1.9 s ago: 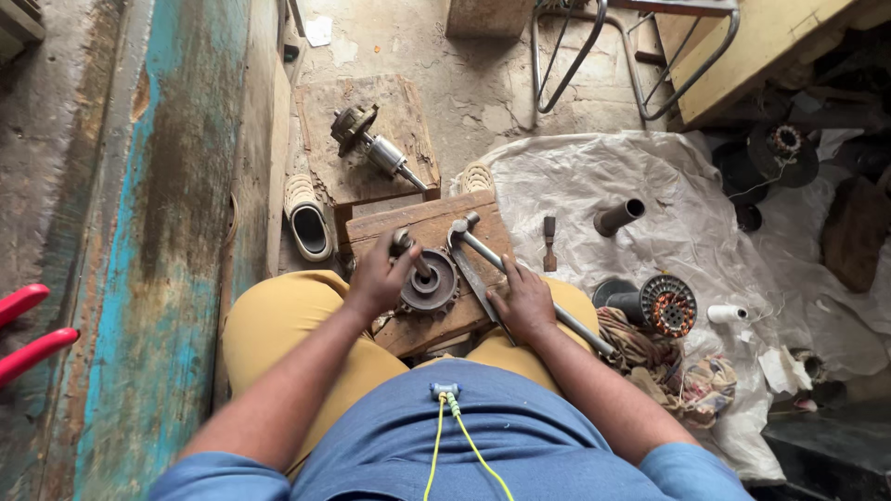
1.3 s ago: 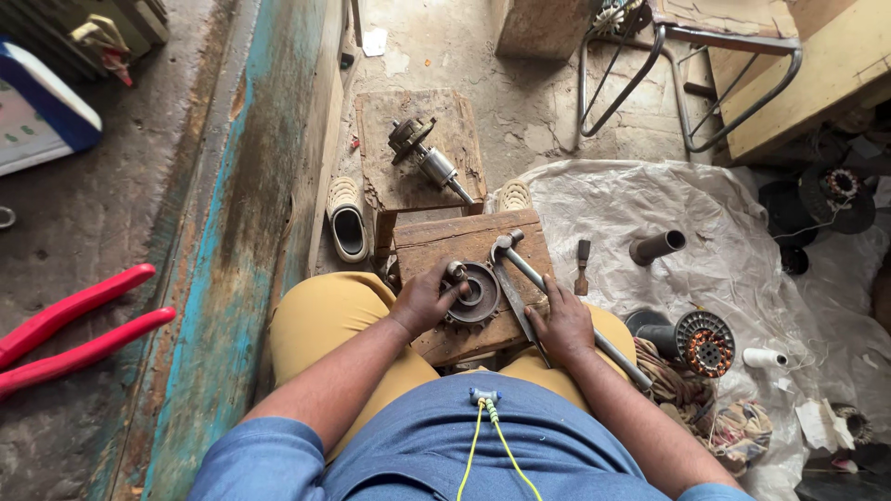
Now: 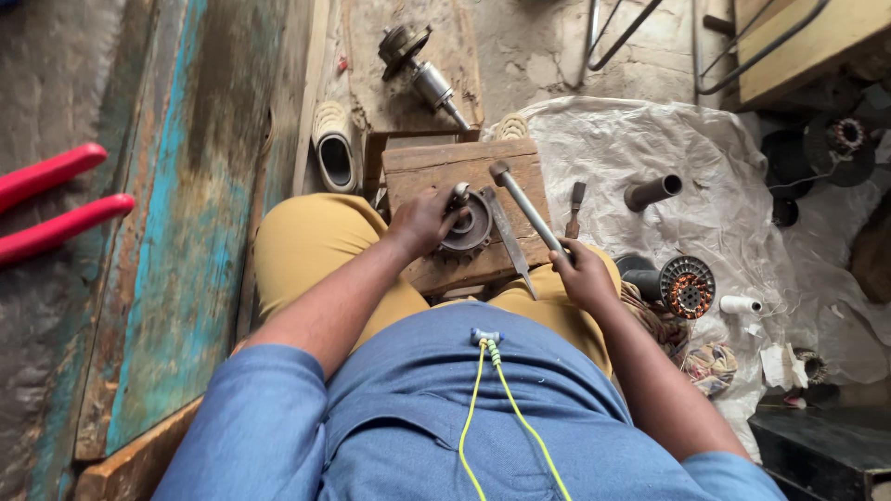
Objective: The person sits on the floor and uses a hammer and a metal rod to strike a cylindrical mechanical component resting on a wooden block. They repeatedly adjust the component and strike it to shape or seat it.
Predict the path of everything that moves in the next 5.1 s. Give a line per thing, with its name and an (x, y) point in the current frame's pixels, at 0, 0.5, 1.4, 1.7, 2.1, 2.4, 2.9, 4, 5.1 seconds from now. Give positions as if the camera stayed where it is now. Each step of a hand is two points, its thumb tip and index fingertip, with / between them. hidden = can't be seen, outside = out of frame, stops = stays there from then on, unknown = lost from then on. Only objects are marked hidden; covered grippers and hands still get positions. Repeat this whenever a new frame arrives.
claw hammer with metal handle: (536, 223) (547, 224) (533, 237) (531, 235) (530, 231) (531, 229) (526, 240) stops
left hand: (464, 213)/(456, 193) (469, 213)/(464, 195) (469, 218)/(474, 197) (467, 218)/(475, 194) (465, 217)/(471, 200) (466, 210)/(468, 196) (469, 213)/(472, 201) stops
right hand: (550, 254)/(555, 241) (570, 292)/(570, 272) (565, 299)/(568, 272) (563, 297)/(566, 272) (560, 293)/(564, 266) (563, 290)/(568, 264) (556, 292)/(561, 264) (562, 301)/(566, 273) (561, 298)/(566, 270)

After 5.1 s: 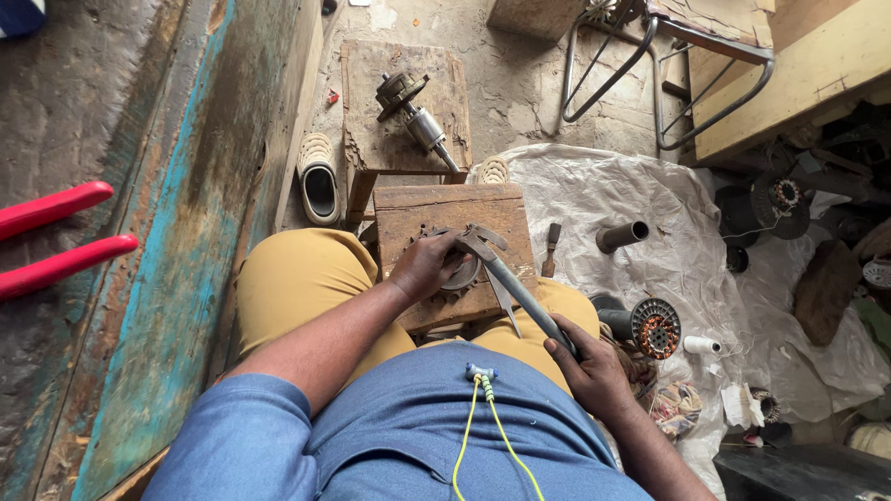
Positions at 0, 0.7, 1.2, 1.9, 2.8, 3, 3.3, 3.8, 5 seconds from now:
claw hammer with metal handle: (518, 291) (523, 292) (528, 285) (609, 308) (544, 277) (547, 277) (544, 279) (540, 280) (552, 273)
short metal rod: hidden hidden hidden (458, 234) (472, 244) (474, 244) (473, 242) (477, 243) (482, 241)
left hand: (468, 256)/(464, 245) (465, 261)/(471, 246) (465, 253)/(473, 237) (459, 250)/(456, 233) (472, 256)/(478, 243) (465, 255)/(481, 240) (468, 250)/(480, 239) (480, 254)/(484, 236) (483, 250)/(488, 235)
right hand: (548, 345)/(552, 317) (552, 347)/(558, 323) (551, 344)/(555, 319) (592, 348)/(598, 342) (546, 315)/(553, 295) (548, 315)/(555, 293) (546, 316)/(553, 294) (546, 320)/(551, 294) (556, 312)/(566, 284)

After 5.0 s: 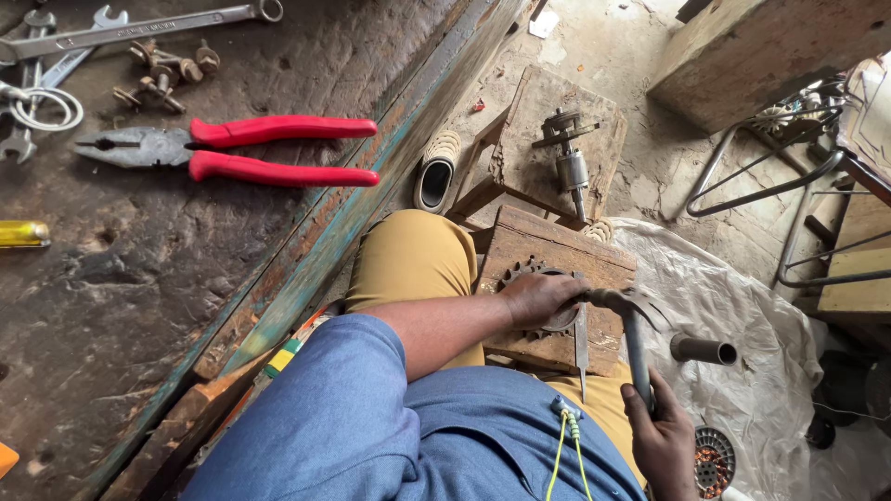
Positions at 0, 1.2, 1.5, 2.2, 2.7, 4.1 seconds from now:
claw hammer with metal handle: (636, 355) (626, 359) (627, 360) (631, 358) (629, 359) (618, 353)
short metal rod: (579, 295) (577, 296) (575, 297) (574, 301) (574, 300) (562, 286)

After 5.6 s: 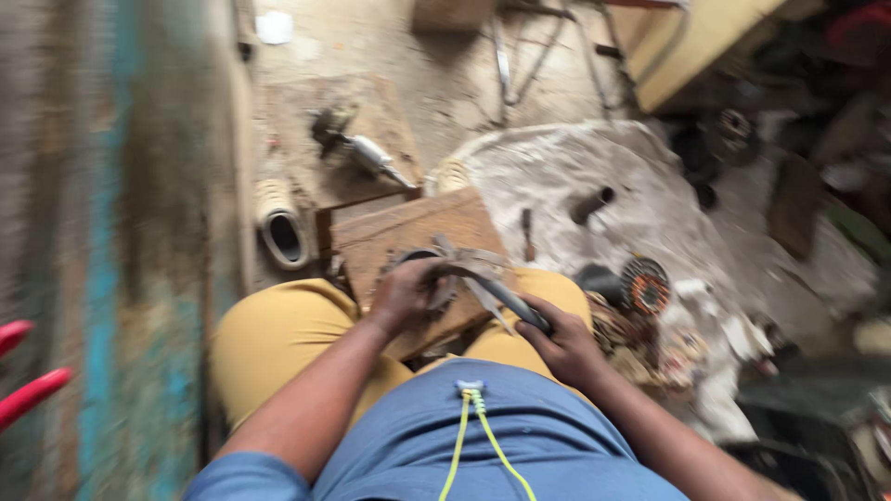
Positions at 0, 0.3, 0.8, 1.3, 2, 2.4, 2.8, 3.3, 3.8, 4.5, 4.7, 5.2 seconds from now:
claw hammer with metal handle: (504, 295) (510, 300) (513, 304) (552, 319) (622, 331) (617, 329) (614, 331) (610, 342) (621, 349) (622, 341) stops
short metal rod: hidden (441, 272) (435, 274) (423, 281) (413, 283) (404, 290) (402, 284) (398, 272) (410, 263) (405, 265) stops
left hand: (442, 279)/(446, 262) (444, 279)/(447, 264) (437, 282)/(440, 268) (431, 285)/(426, 273) (422, 289)/(417, 270) (420, 293)/(417, 275) (422, 287)/(416, 272) (417, 275)/(411, 267) (427, 271)/(418, 269) (421, 273)/(413, 269) stops
right hand: (517, 326)/(518, 296) (519, 329)/(523, 300) (514, 329)/(521, 298) (556, 345)/(563, 318) (614, 350)/(626, 338) (610, 349)/(621, 338) (608, 351)/(617, 340) (603, 355)/(614, 347) (610, 356)/(620, 344) stops

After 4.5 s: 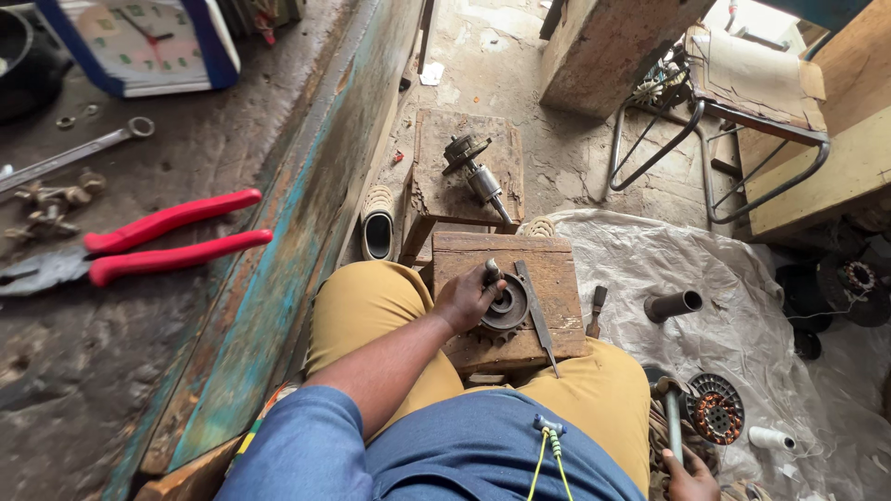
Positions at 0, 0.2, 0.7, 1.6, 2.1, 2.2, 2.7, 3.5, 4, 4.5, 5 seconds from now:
claw hammer with metal handle: (674, 429) (674, 427) (669, 426) (671, 425) (668, 426) (666, 424) (667, 421) (672, 418) (674, 415) (673, 413) (684, 378)
short metal rod: (491, 271) (491, 274) (487, 273) (485, 275) (485, 270) (483, 270) (484, 268) (480, 264) (488, 264) (498, 270) (510, 275)
left hand: (505, 282)/(495, 278) (505, 285)/(493, 279) (500, 287)/(493, 279) (498, 285)/(491, 280) (498, 281)/(489, 283) (498, 281)/(489, 285) (500, 279)/(488, 278) (493, 272)/(476, 273) (500, 276)/(490, 268) (507, 281)/(497, 273) (514, 289)/(508, 274)
right hand: (661, 437)/(670, 431) (660, 437)/(669, 430) (658, 436)/(667, 431) (660, 440)/(676, 437) (656, 441)/(669, 436) (656, 440)/(667, 434) (657, 438)/(670, 434) (668, 357)/(681, 355) (665, 432)/(675, 427) (665, 433)/(675, 428) (674, 405)/(687, 389)

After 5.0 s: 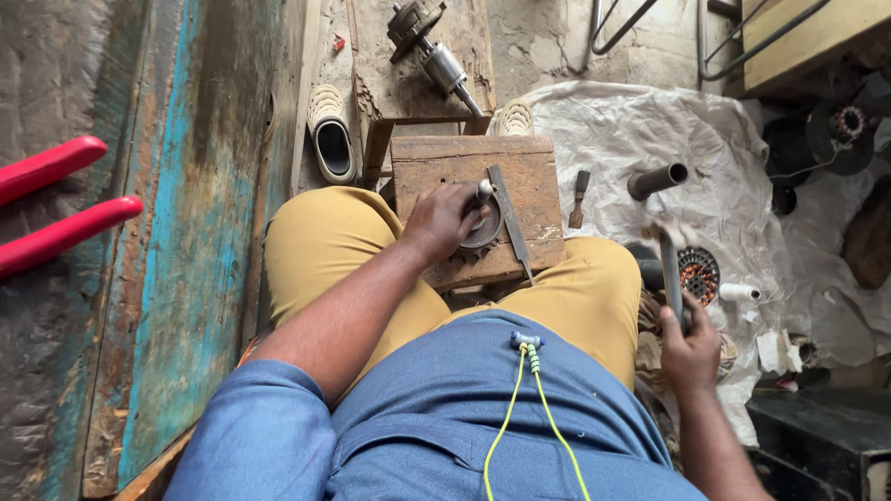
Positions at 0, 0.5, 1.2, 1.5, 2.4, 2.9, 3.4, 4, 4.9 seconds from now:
claw hammer with metal handle: (672, 281) (561, 251) (554, 245) (551, 249) (544, 234) (542, 233) (544, 236) (542, 239) (560, 241)
left hand: (487, 211)/(479, 194) (486, 215)/(480, 203) (486, 218)/(482, 202) (481, 220)/(484, 195) (493, 222)/(486, 204) (494, 222)/(492, 203) (492, 221)/(494, 197) (493, 219)/(496, 202) (492, 216)/(488, 195)
right hand: (661, 309)/(674, 290) (580, 294)/(580, 263) (568, 287)/(569, 255) (568, 292)/(566, 257) (562, 277)/(560, 242) (560, 277)/(559, 241) (559, 279)/(559, 243) (558, 279)/(560, 242) (572, 280)/(576, 246)

